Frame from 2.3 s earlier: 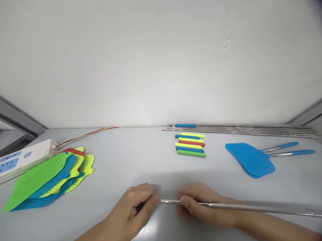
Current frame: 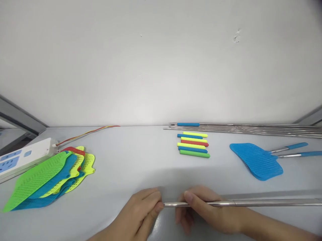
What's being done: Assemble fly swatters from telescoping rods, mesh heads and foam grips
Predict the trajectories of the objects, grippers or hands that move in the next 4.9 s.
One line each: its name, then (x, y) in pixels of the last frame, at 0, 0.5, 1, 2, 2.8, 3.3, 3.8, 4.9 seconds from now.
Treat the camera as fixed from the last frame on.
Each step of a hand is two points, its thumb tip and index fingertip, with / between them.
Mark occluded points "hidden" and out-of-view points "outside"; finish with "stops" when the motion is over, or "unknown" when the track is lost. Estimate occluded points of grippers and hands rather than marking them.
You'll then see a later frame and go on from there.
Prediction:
silver telescoping metal rod: (236, 203) (236, 209) (235, 207) (236, 208) (235, 205) (236, 210) (237, 220) (239, 222)
left hand: (162, 206)/(162, 222) (164, 201)/(164, 220) (163, 197)/(162, 216) (163, 212)/(175, 184) (158, 213)/(173, 189) (160, 192)/(165, 219) (163, 201)/(159, 219) (156, 206)/(171, 207)
right hand: (185, 191)/(176, 228) (185, 194)/(176, 227) (184, 195)/(178, 220) (186, 194)/(183, 221) (186, 201)/(182, 220) (186, 194)/(180, 223) (185, 206)/(180, 229) (184, 218)/(200, 222)

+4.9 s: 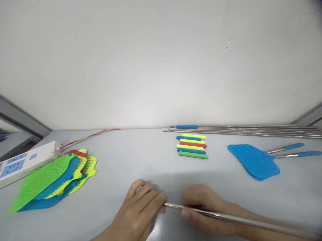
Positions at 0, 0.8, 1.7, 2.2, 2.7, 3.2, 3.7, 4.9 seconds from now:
silver telescoping metal rod: (234, 219) (231, 202) (229, 195) (230, 185) (229, 188) (231, 203) (236, 198) (245, 180)
left hand: (155, 205)/(169, 206) (160, 196)/(155, 196) (162, 202)/(152, 212) (160, 199)/(155, 209) (160, 200)/(156, 210) (159, 190)/(156, 207) (169, 201)/(159, 212) (155, 177)/(149, 180)
right hand: (182, 216)/(197, 220) (192, 184)/(197, 210) (189, 184)/(193, 215) (189, 177)/(195, 220) (185, 179)/(187, 221) (181, 189)/(181, 225) (180, 187)/(183, 226) (197, 164)/(204, 188)

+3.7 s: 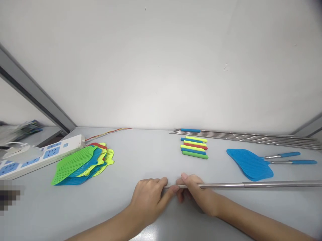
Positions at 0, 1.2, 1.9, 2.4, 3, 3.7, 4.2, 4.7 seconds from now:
silver telescoping metal rod: (227, 185) (236, 173) (229, 196) (224, 191) (222, 185) (220, 185) (224, 177) (225, 173)
left hand: (174, 186)/(164, 196) (163, 167)/(157, 170) (165, 175)/(150, 178) (166, 176)/(148, 183) (165, 177)/(148, 187) (166, 178)/(154, 186) (160, 171)/(163, 170) (154, 163)/(157, 161)
right hand: (183, 174)/(184, 205) (197, 159)/(203, 179) (184, 174)/(185, 195) (184, 174)/(186, 196) (186, 171)/(187, 196) (184, 172)/(188, 195) (191, 164)/(196, 186) (196, 160)/(200, 181)

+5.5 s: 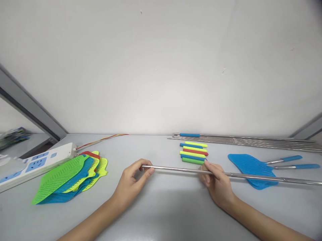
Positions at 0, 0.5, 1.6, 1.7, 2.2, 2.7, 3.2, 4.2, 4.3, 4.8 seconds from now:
silver telescoping metal rod: (230, 175) (232, 175) (240, 180) (240, 181) (238, 182) (238, 184) (239, 181) (239, 177) (239, 175) (232, 172)
left hand: (152, 169)/(152, 169) (150, 168)/(151, 176) (158, 185)/(149, 200) (158, 187)/(150, 202) (159, 190)/(151, 206) (160, 189)/(150, 205) (162, 194)/(155, 210) (161, 186)/(156, 203) (161, 185)/(156, 202) (160, 184)/(151, 204)
right hand: (206, 161)/(211, 184) (209, 161)/(216, 184) (217, 167)/(226, 190) (216, 167)/(225, 190) (215, 170)/(222, 192) (210, 172)/(217, 195) (204, 172)/(208, 197) (205, 166)/(213, 191) (210, 164)/(217, 188) (214, 160)/(219, 179)

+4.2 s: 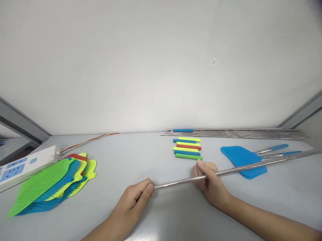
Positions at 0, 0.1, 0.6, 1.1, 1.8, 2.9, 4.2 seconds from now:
silver telescoping metal rod: (230, 171) (229, 169) (223, 166) (227, 169) (232, 178) (230, 174) (224, 169)
left hand: (153, 186)/(148, 203) (152, 185)/(147, 202) (151, 184)/(142, 205) (152, 195)/(140, 211) (154, 197)/(143, 212) (152, 185)/(142, 205) (152, 183)/(143, 204)
right hand: (197, 162)/(205, 186) (202, 159)/(208, 183) (206, 155)/(211, 174) (197, 162)/(206, 182) (194, 172)/(197, 195) (208, 160)/(212, 184) (199, 160)/(207, 180)

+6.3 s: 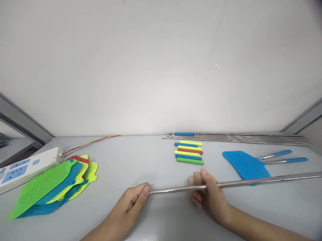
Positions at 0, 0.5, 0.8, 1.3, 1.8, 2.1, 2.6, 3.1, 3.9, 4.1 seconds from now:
silver telescoping metal rod: (229, 184) (229, 185) (229, 185) (233, 189) (233, 194) (233, 190) (234, 192) (232, 181) (224, 174) (229, 176)
left hand: (149, 189)/(140, 208) (149, 190)/(140, 207) (150, 190)/(140, 208) (155, 195)/(145, 212) (153, 189)/(144, 208) (152, 188)/(146, 208) (157, 195)/(159, 201) (155, 192)/(160, 194) (159, 211)/(156, 222) (156, 208)/(152, 221)
right hand: (202, 169)/(205, 190) (200, 170)/(199, 193) (198, 170)/(199, 194) (194, 176)/(194, 202) (190, 179)/(193, 210) (188, 179)/(193, 207) (185, 181)/(192, 207) (195, 172)/(202, 193) (206, 163)/(213, 183) (206, 166)/(213, 187)

